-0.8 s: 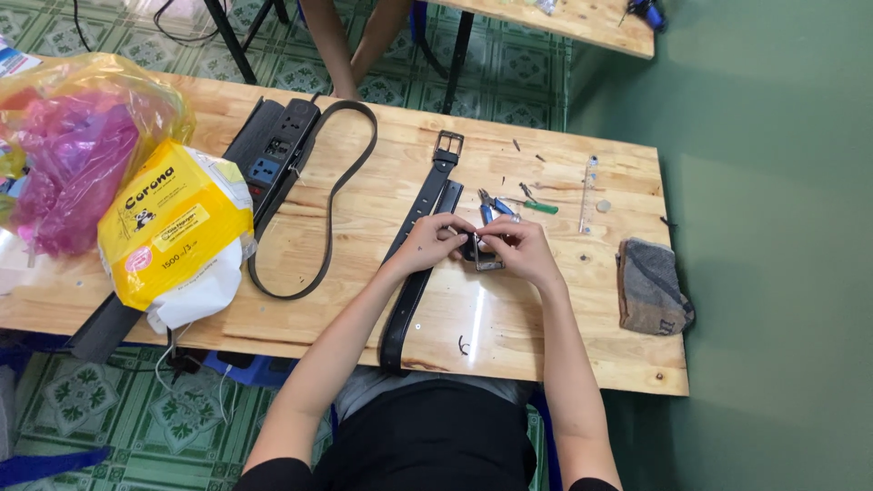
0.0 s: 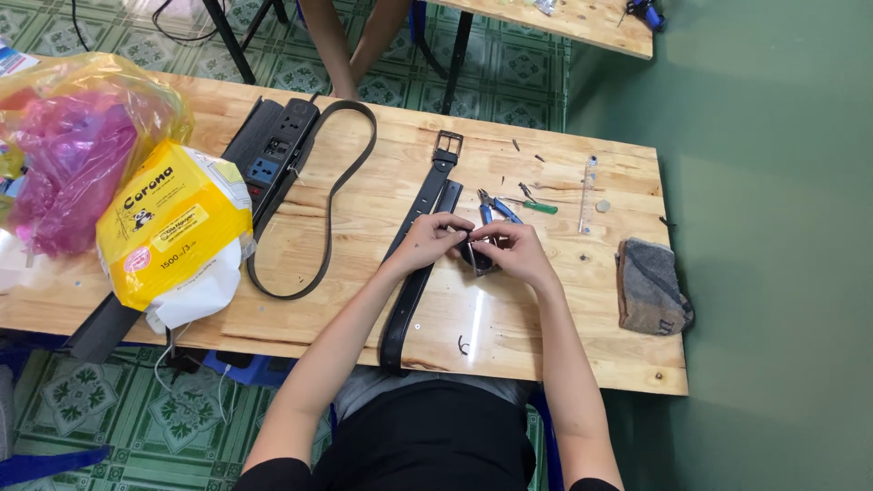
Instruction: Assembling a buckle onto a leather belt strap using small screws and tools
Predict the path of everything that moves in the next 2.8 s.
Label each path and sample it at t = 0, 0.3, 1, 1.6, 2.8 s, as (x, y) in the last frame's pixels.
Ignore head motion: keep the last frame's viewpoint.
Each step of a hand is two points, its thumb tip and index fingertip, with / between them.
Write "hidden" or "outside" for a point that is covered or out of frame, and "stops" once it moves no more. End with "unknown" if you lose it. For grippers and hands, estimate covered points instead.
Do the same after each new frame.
metal buckle with black end piece: (479, 255) (471, 247) (468, 234) (472, 243) (460, 221)
left hand: (462, 234)/(472, 226) (462, 226)/(470, 218) (459, 221)/(461, 207) (465, 228)/(468, 211) (451, 208)/(451, 195)
right hand: (475, 247)/(471, 235) (479, 241)/(469, 228) (472, 235)/(477, 222) (473, 229)/(478, 221) (470, 232)/(482, 203)

